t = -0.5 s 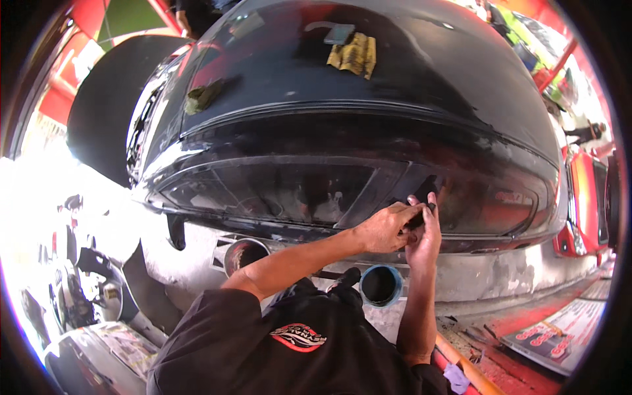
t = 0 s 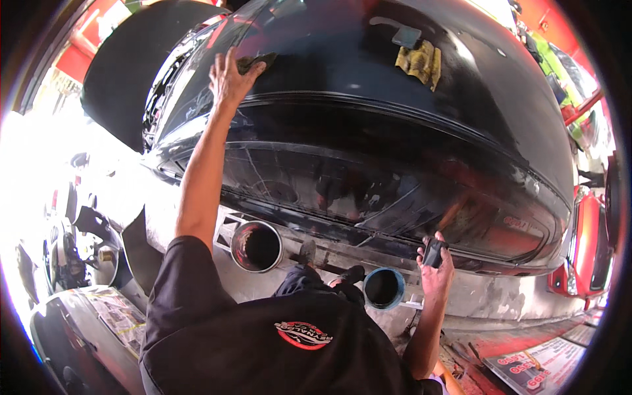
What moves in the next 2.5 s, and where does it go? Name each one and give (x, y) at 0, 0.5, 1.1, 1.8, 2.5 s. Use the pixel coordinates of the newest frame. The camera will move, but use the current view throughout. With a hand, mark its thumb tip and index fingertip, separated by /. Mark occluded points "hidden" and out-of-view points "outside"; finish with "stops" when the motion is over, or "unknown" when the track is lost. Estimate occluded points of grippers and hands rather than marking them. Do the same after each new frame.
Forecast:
dark olive-green rag: (253, 63) (384, 101) (228, 105) (392, 106) (482, 144)
small black sanding block: (433, 253) (440, 235) (427, 163) (473, 216) (528, 185)
left hand: (262, 64)/(236, 51) (405, 137)/(404, 115) (228, 109)/(225, 106) (400, 125)/(396, 116) (468, 152)/(468, 147)
right hand: (445, 248)/(438, 233) (449, 228)/(446, 213) (422, 157)/(419, 146) (461, 211)/(467, 200) (520, 181)/(520, 174)

